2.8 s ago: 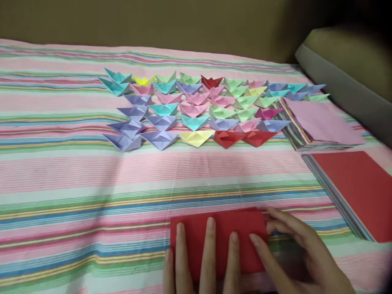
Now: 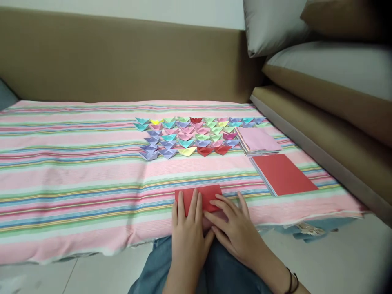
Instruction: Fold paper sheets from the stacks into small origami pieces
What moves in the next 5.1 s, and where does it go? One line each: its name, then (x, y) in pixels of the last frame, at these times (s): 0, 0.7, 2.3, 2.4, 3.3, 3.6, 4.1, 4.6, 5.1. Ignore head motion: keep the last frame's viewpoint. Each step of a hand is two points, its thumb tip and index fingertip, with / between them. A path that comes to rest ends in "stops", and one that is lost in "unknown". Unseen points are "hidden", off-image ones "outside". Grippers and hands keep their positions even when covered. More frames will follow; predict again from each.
folded red paper sheet: (199, 200) (196, 203) (190, 284) outside hidden outside outside outside (217, 291)
left hand: (210, 222)/(203, 194) (218, 237)/(219, 205) unknown
right hand: (215, 224)/(203, 212) (214, 200)/(199, 196) (212, 263)/(214, 263) outside unknown

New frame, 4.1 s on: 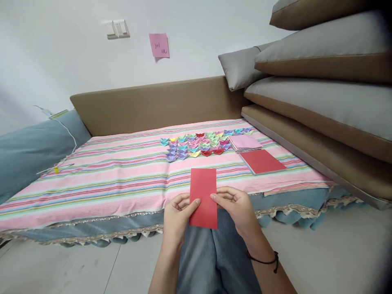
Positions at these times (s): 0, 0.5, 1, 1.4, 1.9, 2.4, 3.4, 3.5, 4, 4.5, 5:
folded red paper sheet: (203, 198) (204, 193) (204, 190) (205, 188) (200, 173) (200, 159) (208, 178) (209, 179) stops
left hand: (201, 200)/(196, 195) (203, 196)/(198, 194) (204, 192)/(198, 190) (206, 189)/(199, 189) (204, 169)/(199, 167) (200, 155)/(198, 157) (204, 180)/(205, 178) (208, 188)/(208, 178) (204, 183)/(207, 179) stops
right hand: (211, 195)/(213, 195) (212, 189)/(214, 185) (212, 186)/(214, 181) (214, 183)/(214, 181) (206, 166)/(207, 167) (204, 155)/(205, 156) (206, 175)/(205, 172) (206, 176)/(204, 172) (211, 167)/(209, 167) (217, 197)/(207, 187) (225, 197)/(216, 187)

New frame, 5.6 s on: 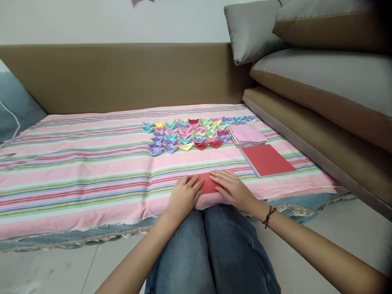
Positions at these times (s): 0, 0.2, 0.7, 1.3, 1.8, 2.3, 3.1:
folded red paper sheet: (207, 183) (203, 184) (200, 185) (198, 182) (204, 200) (206, 215) (202, 219)
left hand: (202, 192)/(203, 181) (205, 192)/(204, 180) (188, 193)/(195, 181) (195, 196)/(197, 188) (200, 193)/(201, 197) (198, 211)/(199, 215) (173, 213)/(176, 218)
right hand: (218, 187)/(210, 178) (212, 189)/(202, 180) (213, 190)/(204, 180) (207, 187)/(206, 192) (204, 191)/(202, 197) (211, 206)/(208, 215) (225, 203)/(221, 213)

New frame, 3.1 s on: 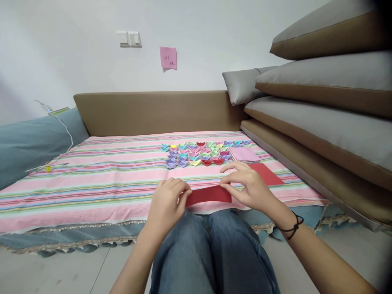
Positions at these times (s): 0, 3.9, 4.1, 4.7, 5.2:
folded red paper sheet: (208, 195) (216, 156) (206, 164) (206, 160) (205, 168)
right hand: (221, 185)/(219, 192) (214, 157)/(210, 155) (215, 163)/(208, 157) (213, 161)/(210, 162) (207, 170)/(204, 167)

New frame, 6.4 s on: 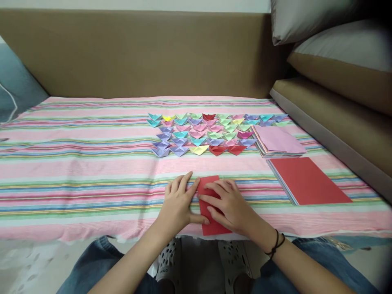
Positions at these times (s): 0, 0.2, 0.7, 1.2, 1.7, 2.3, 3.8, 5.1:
folded red paper sheet: (213, 205) (212, 205) (212, 206) (214, 206) (214, 206) (210, 196) (210, 190) (210, 189)
left hand: (206, 221)/(200, 180) (208, 217)/(196, 178) (211, 232)/(206, 197) (210, 251)/(203, 247) (205, 231)/(209, 229) (202, 214)/(206, 219) (205, 203)/(204, 192) (218, 218)/(210, 189)
right hand: (208, 207)/(198, 199) (208, 200)/(198, 190) (206, 192)/(196, 182) (206, 192)/(198, 182) (207, 191)/(200, 177) (233, 235)/(217, 208) (218, 187)/(221, 173) (216, 184)/(215, 177)

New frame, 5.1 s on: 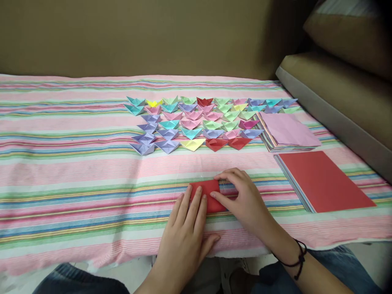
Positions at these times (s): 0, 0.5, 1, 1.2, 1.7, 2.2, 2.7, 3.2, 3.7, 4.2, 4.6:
left hand: (218, 233)/(208, 197) (218, 233)/(208, 197) (218, 232)/(208, 195) (218, 232)/(208, 196) (218, 231)/(208, 197) (215, 230)/(208, 197) (220, 237)/(208, 197) (223, 242)/(208, 197) (223, 252)/(225, 208) (217, 256)/(218, 211) (208, 237)/(201, 220)
right hand: (214, 190)/(214, 181) (214, 189)/(215, 183) (214, 189)/(215, 179) (213, 189)/(216, 182) (214, 188)/(215, 183) (219, 220)/(209, 212) (222, 229)/(209, 217) (229, 223)/(220, 218) (225, 201)/(210, 193) (219, 204)/(208, 194) (216, 210)/(209, 194)

